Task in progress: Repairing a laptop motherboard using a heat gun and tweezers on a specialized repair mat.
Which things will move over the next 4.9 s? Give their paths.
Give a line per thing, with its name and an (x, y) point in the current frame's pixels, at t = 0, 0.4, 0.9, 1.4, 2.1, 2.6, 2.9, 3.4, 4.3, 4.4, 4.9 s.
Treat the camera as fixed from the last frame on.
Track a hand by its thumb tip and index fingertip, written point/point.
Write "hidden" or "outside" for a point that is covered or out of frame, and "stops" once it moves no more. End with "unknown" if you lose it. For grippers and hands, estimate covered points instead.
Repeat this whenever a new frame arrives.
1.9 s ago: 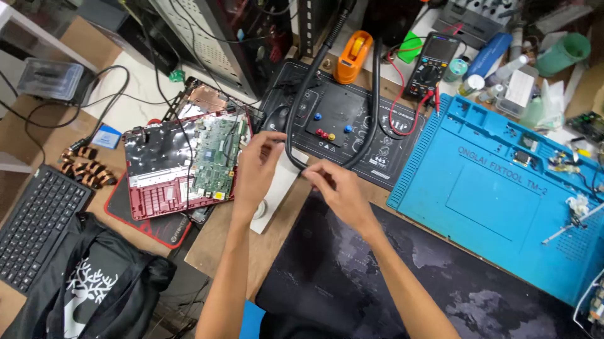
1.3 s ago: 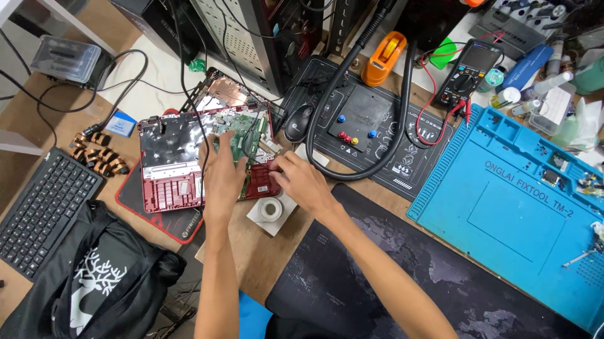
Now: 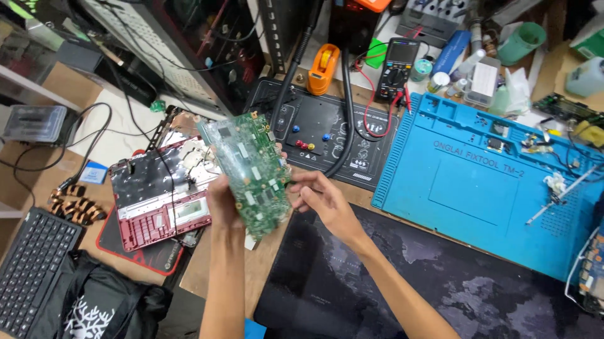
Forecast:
green laptop motherboard: (247, 173) (356, 187) (419, 193) stops
small flux bottle with white nozzle: (458, 88) (458, 88) (458, 88) (458, 88) (458, 88) (458, 88) (458, 88) (460, 90) (414, 167) stops
left hand: (230, 179)/(245, 157) (352, 215)/(332, 151) (384, 186)/(382, 168) (388, 184)/(392, 167) (391, 164)/(400, 160) (397, 141)/(409, 140) (396, 140)/(406, 140) (395, 139)/(404, 140) (411, 158)/(414, 157) (410, 158)/(414, 158) (405, 151)/(408, 153)
right hand: (301, 189)/(293, 177) (369, 233)/(391, 181) (430, 228)/(463, 179) (430, 223)/(460, 180) (435, 217)/(461, 181) (466, 195)/(466, 185) (483, 150)/(482, 145) (452, 90)/(466, 82) (418, 170)/(416, 158) stops

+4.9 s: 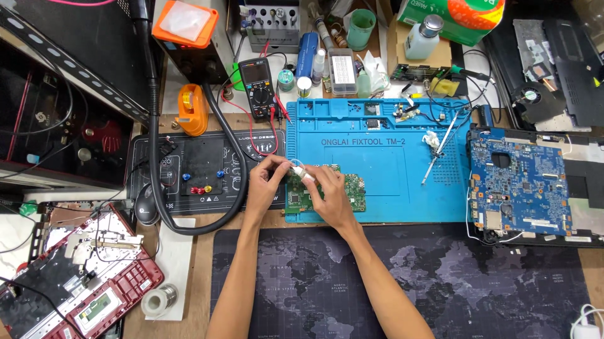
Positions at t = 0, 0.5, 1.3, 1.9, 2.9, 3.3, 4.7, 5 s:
small flux bottle with white nozzle: (304, 175) (332, 166) (321, 167) (316, 170) (319, 170) (317, 170) stops
left hand: (287, 163)/(291, 164) (273, 159)/(282, 157) (286, 172)/(287, 171) stops
right hand: (305, 180)/(300, 167) (332, 166)/(336, 160) (321, 172)/(321, 161) (319, 173)/(319, 168) (319, 174)/(318, 169) (318, 175)/(319, 169) (314, 178)/(316, 169) (313, 177)/(315, 168)

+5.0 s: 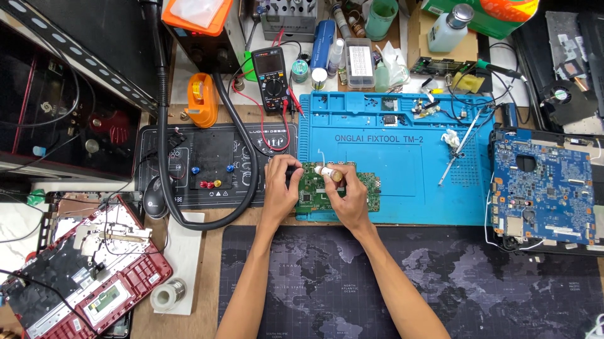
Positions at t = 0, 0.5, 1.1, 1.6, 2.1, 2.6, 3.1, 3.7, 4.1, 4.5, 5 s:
small flux bottle with white nozzle: (330, 173) (331, 173) (335, 173) (335, 174) (335, 175) (333, 173) (332, 175) (326, 172) (316, 172) (305, 190) (309, 209)
left hand: (302, 168)/(300, 169) (303, 168)/(301, 169) (302, 168)/(301, 169) (302, 168)/(301, 169) (302, 168)/(301, 169) (302, 168)/(301, 170) (302, 168)/(300, 170) (303, 169)/(300, 156) (322, 178)/(321, 169) (309, 200)/(309, 187) (315, 215)/(317, 201)
right hand: (327, 175)/(329, 167) (327, 176)/(329, 168) (332, 175)/(334, 169) (332, 176)/(334, 169) (332, 176)/(333, 171) (329, 176)/(332, 169) (329, 176)/(331, 170) (326, 180)/(334, 169) (318, 186)/(324, 173) (342, 193)/(337, 187) (347, 203)/(340, 196)

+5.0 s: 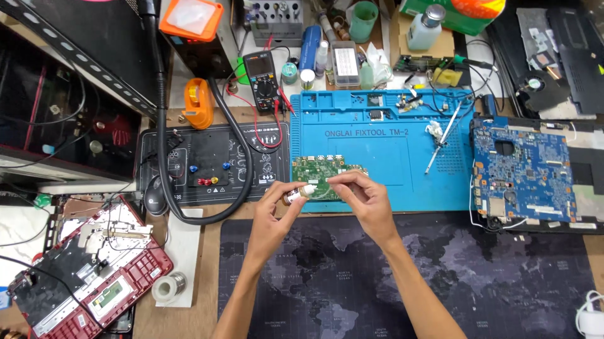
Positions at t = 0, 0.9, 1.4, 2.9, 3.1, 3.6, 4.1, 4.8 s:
small flux bottle with white nozzle: (298, 194) (302, 196) (309, 187) (322, 77) stops
black heat gun with hose: (160, 77) (160, 77) (160, 77) (160, 77) (160, 77) (160, 77) (148, 59) (220, 107)
left hand: (303, 198)/(305, 185) (307, 203)/(310, 189) (312, 193)/(313, 176) (278, 164)/(272, 152) (270, 161)/(270, 152) (169, 87)/(151, 81) (153, 54)/(148, 60) (221, 114)/(211, 99)
right hand: (333, 186)/(326, 180) (333, 190)/(340, 184) (323, 189)/(329, 161) (298, 148)/(298, 147) (292, 159)/(293, 155) (247, 189)/(244, 165) (245, 197)/(242, 171) (260, 200)/(256, 184)

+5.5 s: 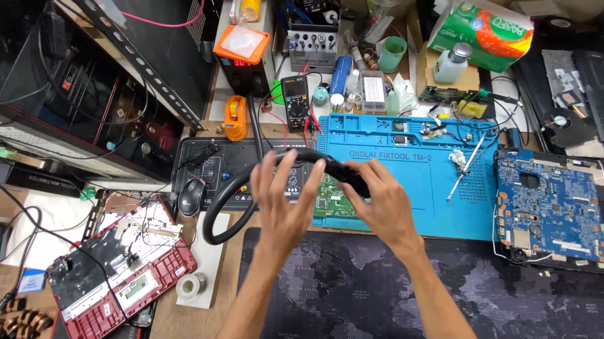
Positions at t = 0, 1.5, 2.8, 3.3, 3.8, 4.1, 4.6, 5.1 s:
black heat gun with hose: (326, 164) (273, 116) (303, 137) (319, 124) stops
black tweezers: hidden hidden (375, 171) (384, 164) (387, 164) stops
left hand: (309, 178)/(324, 165) (297, 114)/(296, 115) (326, 143)/(321, 144) (342, 137)/(337, 140) (342, 141)/(340, 144) stops
right hand: (342, 184)/(343, 168) (331, 45)/(333, 41) (361, 177)/(354, 171) (373, 168)/(375, 161) (381, 166)/(383, 160) stops

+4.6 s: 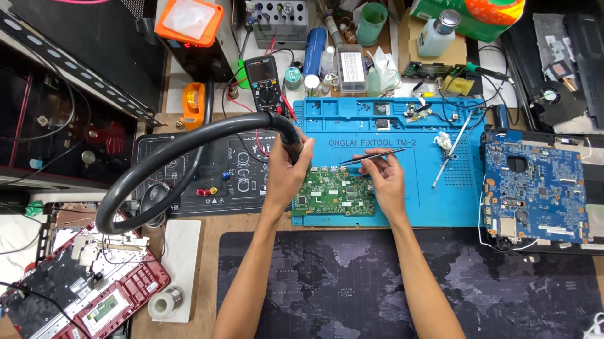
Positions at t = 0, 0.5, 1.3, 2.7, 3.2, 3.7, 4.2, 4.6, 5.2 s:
black heat gun with hose: (283, 126) (288, 128) (285, 129) (296, 133) (308, 134) (306, 131) (305, 131) (302, 129) (307, 132)
left hand: (313, 143)/(311, 145) (316, 144)/(314, 148) (315, 144)/(313, 147) (320, 147)/(318, 151) (326, 151)/(321, 155) stops

